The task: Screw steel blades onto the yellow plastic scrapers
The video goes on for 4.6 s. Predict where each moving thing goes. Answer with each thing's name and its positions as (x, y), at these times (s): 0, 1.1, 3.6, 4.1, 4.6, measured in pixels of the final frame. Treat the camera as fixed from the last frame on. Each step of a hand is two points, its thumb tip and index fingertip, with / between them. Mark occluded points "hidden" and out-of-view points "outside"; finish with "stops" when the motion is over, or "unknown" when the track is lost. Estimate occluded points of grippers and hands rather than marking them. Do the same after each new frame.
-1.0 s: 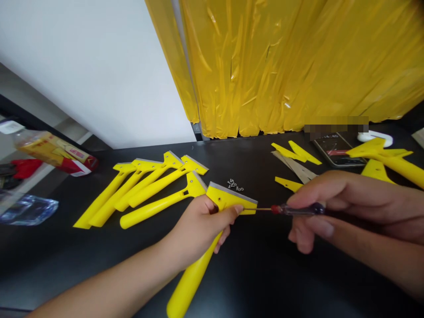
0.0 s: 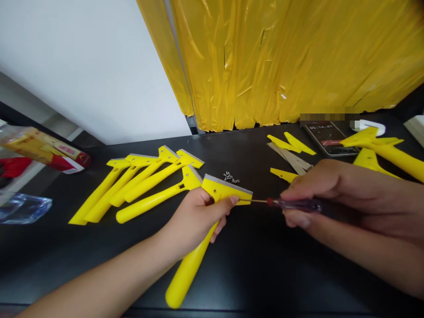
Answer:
yellow scraper with blade: (206, 230) (202, 207) (193, 182) (196, 183) (198, 184)
small screwdriver: (281, 203) (267, 186) hidden hidden (327, 145)
left hand: (240, 197)/(226, 216) (222, 187)/(211, 209) (208, 175)/(195, 200) (212, 181)/(194, 201) (212, 182)/(198, 201)
right hand: (286, 217)/(282, 206) (265, 192)/(279, 208) unknown

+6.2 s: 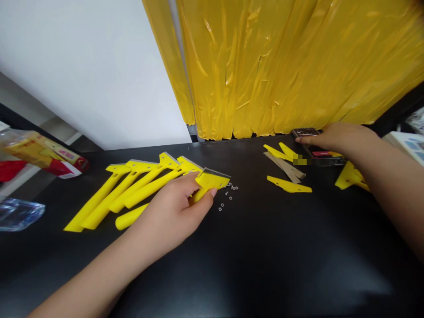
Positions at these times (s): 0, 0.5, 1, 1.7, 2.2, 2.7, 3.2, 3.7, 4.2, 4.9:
yellow scraper with blade: (201, 193) (194, 217) (207, 209) (200, 209) (233, 237) (227, 234) (227, 236) (226, 238) (214, 219) (199, 201)
small screwdriver: (318, 154) (318, 153) (314, 116) (249, 198) (266, 184) (269, 180) (267, 187) (268, 188) (270, 180) (271, 167)
left hand: (216, 190)/(201, 210) (223, 196)/(208, 216) (217, 176)/(220, 182) (213, 177)/(211, 183) (255, 221)/(254, 232) (254, 219)/(248, 229) (251, 215)/(247, 233) (250, 210)/(242, 216) (231, 190)/(223, 197) (209, 168)/(205, 177)
right hand: (294, 139)/(320, 135) (293, 138)/(321, 136) (285, 131)/(284, 137) (243, 194)/(243, 198) (240, 196)/(245, 205) (245, 199)/(242, 202) (245, 204)/(243, 208) (245, 202)/(253, 211) (256, 164)/(251, 185) (260, 177)/(249, 164)

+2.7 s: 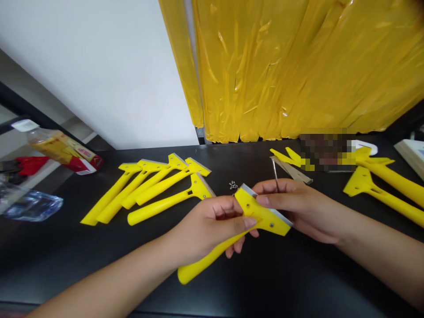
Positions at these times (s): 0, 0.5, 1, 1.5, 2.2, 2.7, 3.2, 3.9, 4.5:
yellow scraper with blade: (235, 233) (235, 235) (234, 237) (223, 218) (208, 200) (210, 201) (210, 200) (210, 201) (211, 204)
small screwdriver: (277, 183) (275, 189) (276, 190) (277, 183) (279, 171) (262, 200) (260, 201) (265, 201) (270, 198)
left hand: (262, 220)/(255, 229) (259, 215)/(254, 233) (258, 211)/(249, 217) (240, 191)/(232, 198) (219, 169)/(214, 177) (220, 172)/(216, 177) (222, 172)/(216, 177) (219, 170)/(216, 176) (217, 170)/(215, 177)
right hand: (254, 200)/(249, 203) (253, 204)/(251, 209) (254, 203)/(260, 212) (264, 167)/(259, 188) (268, 179)/(257, 166) (257, 204)/(256, 206) (255, 205)/(254, 207) (263, 204)/(262, 207) (266, 202)/(268, 205)

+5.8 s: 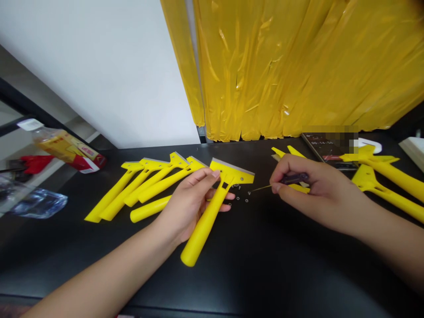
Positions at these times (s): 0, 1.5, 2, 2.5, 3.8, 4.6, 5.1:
yellow scraper with blade: (216, 205) (225, 229) (224, 228) (223, 227) (226, 228) (225, 225) (225, 225)
small screwdriver: (282, 182) (291, 179) (290, 179) (291, 182) (284, 200) (285, 191) (284, 194)
small screw: (250, 193) (242, 191) stops
left hand: (220, 174)/(221, 177) (239, 193)/(241, 199) (238, 192)/(240, 197) (237, 191)/(239, 197) (244, 195)/(244, 201) (243, 192)/(240, 199) (243, 192)/(241, 198)
right hand: (272, 185)/(275, 188) (281, 182)/(287, 184) (280, 182)/(284, 183) (279, 186)/(284, 187) (281, 206)/(273, 213) (283, 193)/(297, 191) (286, 197)/(293, 196)

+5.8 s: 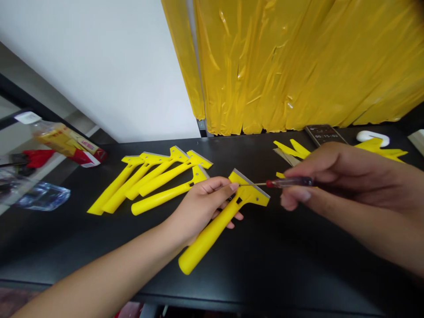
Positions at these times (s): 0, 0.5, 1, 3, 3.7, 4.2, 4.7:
yellow scraper with blade: (224, 216) (224, 217) (219, 208) (180, 184) (170, 209) (163, 209) (163, 209)
small screwdriver: (278, 183) (278, 181) (276, 178) (341, 128) (321, 155) (301, 181) hidden
yellow scraper handle: (396, 188) (396, 188) (396, 188) (396, 188) (309, 213) (261, 226) (219, 215)
small screw: (239, 185) (239, 185) (232, 173) hidden hidden hidden hidden
left hand: (243, 185)/(241, 192) (243, 184)/(240, 191) (239, 179)/(234, 182) (183, 187)/(178, 164) (194, 214)/(199, 188) (260, 182)/(269, 186) (231, 181)/(235, 200)
right hand: (285, 191)/(288, 182) (285, 191)/(284, 183) (281, 183)/(284, 189) (321, 134)/(309, 134) unknown

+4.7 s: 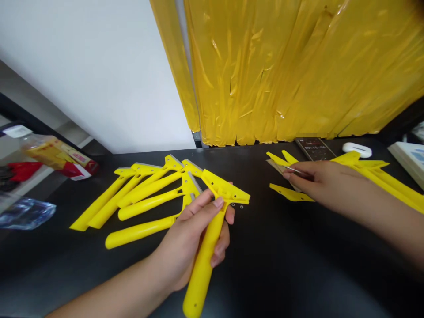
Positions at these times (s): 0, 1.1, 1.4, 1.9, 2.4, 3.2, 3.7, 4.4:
small screwdriver: hidden (297, 176) (281, 185) (264, 203) (264, 207) (271, 228) (300, 191) (281, 215)
yellow scraper handle: (212, 234) (218, 251) (217, 255) (219, 260) (218, 262) (214, 274) (215, 264) (217, 275)
steel blade: (284, 170) (273, 175) (261, 197) (247, 217) (240, 215) (238, 228) (235, 221) (243, 234)
yellow plastic clamp plate: (291, 194) (291, 194) (291, 194) (291, 194) (291, 194) (291, 194) (287, 196) (259, 225)
left hand: (224, 196)/(228, 216) (238, 213)/(240, 227) (239, 213)/(239, 231) (244, 218)/(243, 244) (247, 219)/(244, 240) (253, 235)/(241, 247) (243, 227)/(235, 239) (249, 236)/(241, 249)

